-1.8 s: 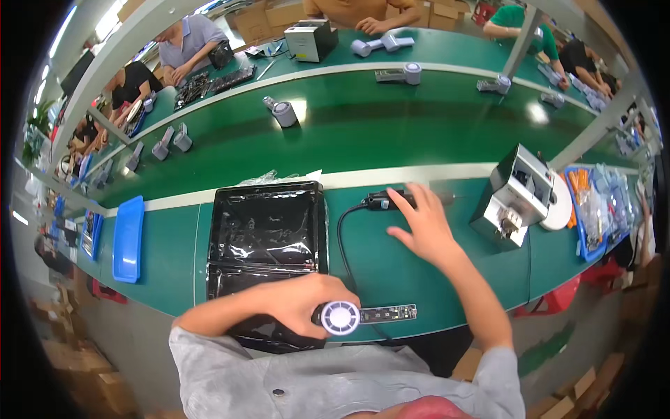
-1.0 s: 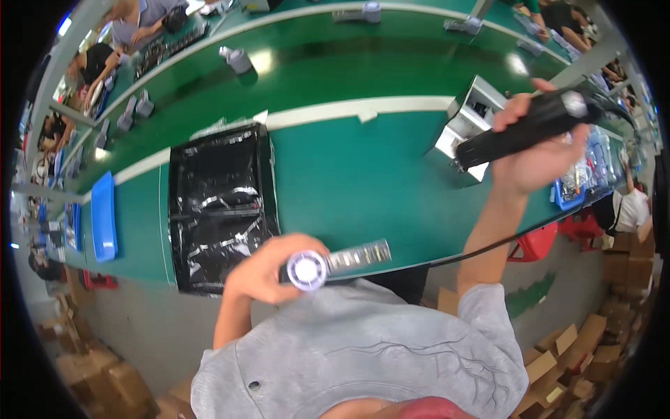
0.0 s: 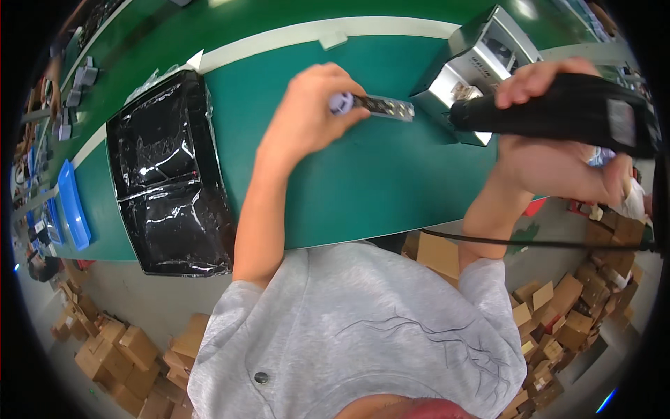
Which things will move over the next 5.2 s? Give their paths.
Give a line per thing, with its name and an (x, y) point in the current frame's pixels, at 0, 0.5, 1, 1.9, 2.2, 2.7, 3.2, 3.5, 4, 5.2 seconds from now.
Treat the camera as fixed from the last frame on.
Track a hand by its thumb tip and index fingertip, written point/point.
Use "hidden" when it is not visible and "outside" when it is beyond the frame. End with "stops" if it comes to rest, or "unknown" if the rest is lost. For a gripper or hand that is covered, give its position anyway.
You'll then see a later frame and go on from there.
lavender handheld fan with exposed circuit board: (362, 104) (340, 96) (343, 96) (345, 89) (335, 99) (364, 111) (362, 112) (365, 116) stops
black corded electric screwdriver: (560, 112) (496, 36) (474, 24) (474, 27) (492, 44) (572, 84) (535, 54) (532, 62) (548, 81) (479, 61)
left hand: (362, 112)/(361, 91) (336, 109)/(349, 87) (347, 107)/(347, 91) (348, 100)/(346, 84) (330, 121)/(332, 75) (362, 119)/(380, 77) (381, 120)/(373, 70) (382, 122)/(374, 72) (385, 126)/(376, 74) (389, 136)/(378, 69)
right hand: (625, 194)/(571, 60) (593, 89)/outside (566, 48)/outside (557, 60)/(420, 1) (559, 40)/(446, 1) (637, 102)/(570, 42) (596, 41)/(518, 17) (599, 54)/(515, 26) (619, 105)/(556, 44) (609, 84)/outside

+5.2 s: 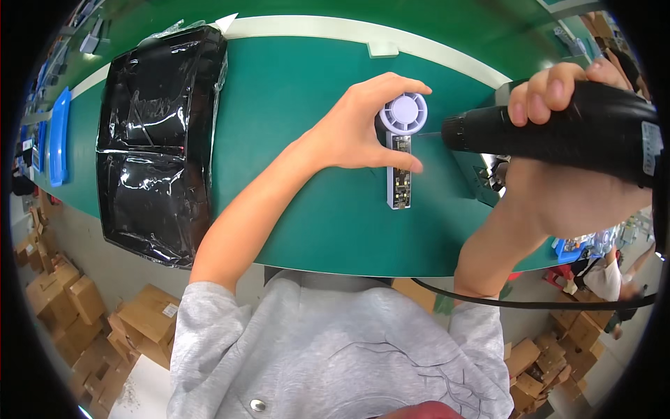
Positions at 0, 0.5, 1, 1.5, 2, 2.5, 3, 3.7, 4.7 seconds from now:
black corded electric screwdriver: (560, 128) (600, 189) (606, 189) (642, 259) (633, 225) (592, 184) (554, 115) (550, 114) (576, 145)
left hand: (416, 170)/(429, 93) (413, 160)/(428, 91) (413, 164)/(424, 95) (417, 162)/(428, 93) (416, 157)/(425, 89) (414, 157)/(423, 89) (417, 160)/(429, 90) (412, 161)/(425, 95) (425, 142)/(422, 130)

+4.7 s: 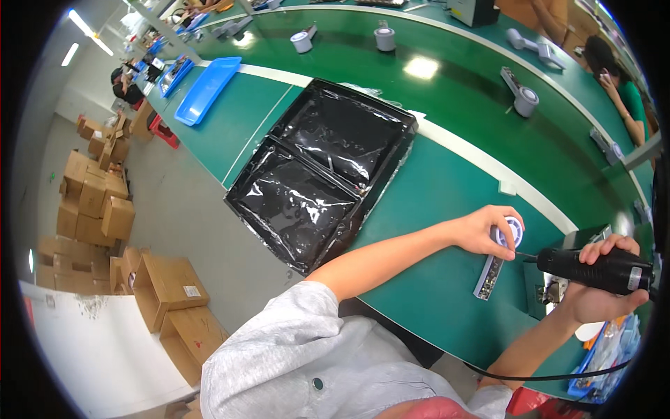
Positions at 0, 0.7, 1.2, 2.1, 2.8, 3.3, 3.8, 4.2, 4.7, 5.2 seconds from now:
black corded electric screwdriver: (597, 269) (601, 265) (591, 261) (599, 284) (597, 268) (592, 265) (589, 254) (584, 252) (585, 252) (590, 268)
left hand: (510, 262)/(511, 253) (505, 262)/(513, 251) (487, 263)/(523, 238) (503, 262)/(512, 251) (504, 261)/(509, 252) (500, 265)/(506, 253) (495, 269)/(521, 244) (495, 269)/(520, 245) (497, 268)/(521, 245) (501, 269)/(507, 256)

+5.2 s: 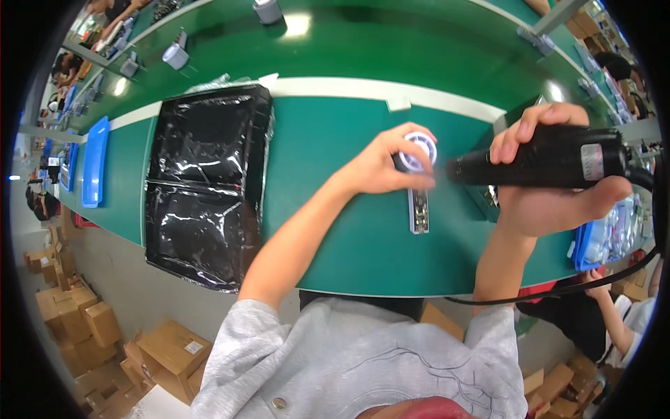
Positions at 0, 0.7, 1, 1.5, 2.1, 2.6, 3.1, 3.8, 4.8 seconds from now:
black corded electric screwdriver: (539, 159) (549, 153) (552, 163) (541, 149) (544, 159) (543, 143) (528, 142) (525, 139) (515, 146)
left hand: (431, 190)/(430, 174) (429, 183)/(428, 171) (428, 185)/(429, 174) (430, 182)/(431, 170) (440, 185)/(437, 172) (426, 189)/(443, 135) (425, 193)/(442, 145) stops
right hand: (631, 208)/(551, 109) (627, 196)/(548, 109) (622, 200)/(550, 121) (623, 175)/(546, 105) (625, 179)/(560, 109) (630, 163)/(544, 96) (617, 148)/(526, 98) (606, 146)/(515, 99) (575, 184)/(483, 108)

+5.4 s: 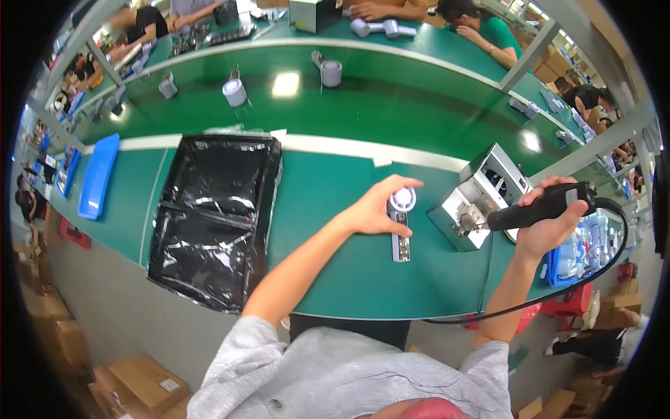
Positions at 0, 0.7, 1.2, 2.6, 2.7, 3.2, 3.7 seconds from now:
lavender handheld fan with exposed circuit board: (400, 219) (406, 222) (410, 218) (408, 224) (409, 224) (406, 199) (406, 201)
black corded electric screwdriver: (541, 206) (506, 224) (485, 185) (453, 184) (474, 194) (535, 208) (515, 206)
left hand: (408, 235)/(422, 186) (411, 241)/(424, 187) (414, 237)/(430, 188) (412, 242)/(428, 188) (414, 243)/(429, 189) (415, 209)/(411, 162) (466, 267)/(471, 229)
right hand: (588, 208)/(558, 176) (551, 229)/(521, 196) (559, 195)/(495, 145) (485, 201)/(447, 158) (520, 215)/(477, 161) (583, 210)/(556, 171) (589, 194)/(539, 157)

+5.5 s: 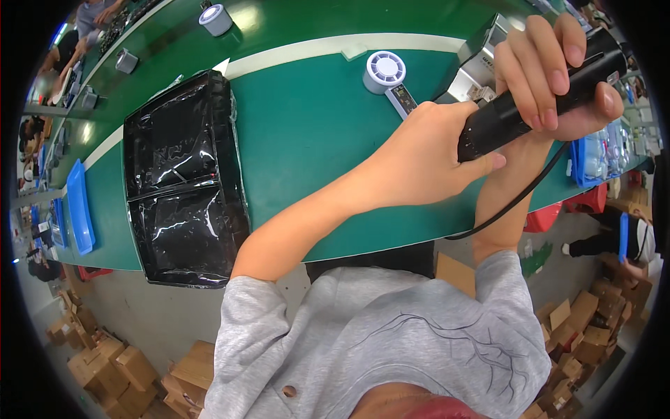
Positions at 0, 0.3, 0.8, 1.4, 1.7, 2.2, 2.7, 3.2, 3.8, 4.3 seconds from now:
black corded electric screwdriver: (544, 94) (537, 95) (560, 76) (523, 102) (518, 102) (520, 100) (516, 100) (530, 109) (556, 123) (548, 115)
left hand: (494, 155)/(473, 137) (500, 174)/(493, 142) (413, 105)/(398, 53) (418, 109)/(404, 58) (415, 105)/(398, 48) (415, 106)/(400, 48) (415, 106)/(400, 48) (415, 105)/(407, 50) (429, 138)/(426, 130) (413, 129)/(424, 100)
right hand: (614, 95)/(570, 48) (619, 81)/(551, 28) (584, 12)/(566, 31) (560, 61)/(524, 52) (554, 60)/(518, 53) (562, 62)/(523, 53) (552, 57)/(515, 51) (585, 69)/(543, 56) (625, 106)/(586, 72) (603, 83)/(564, 61)

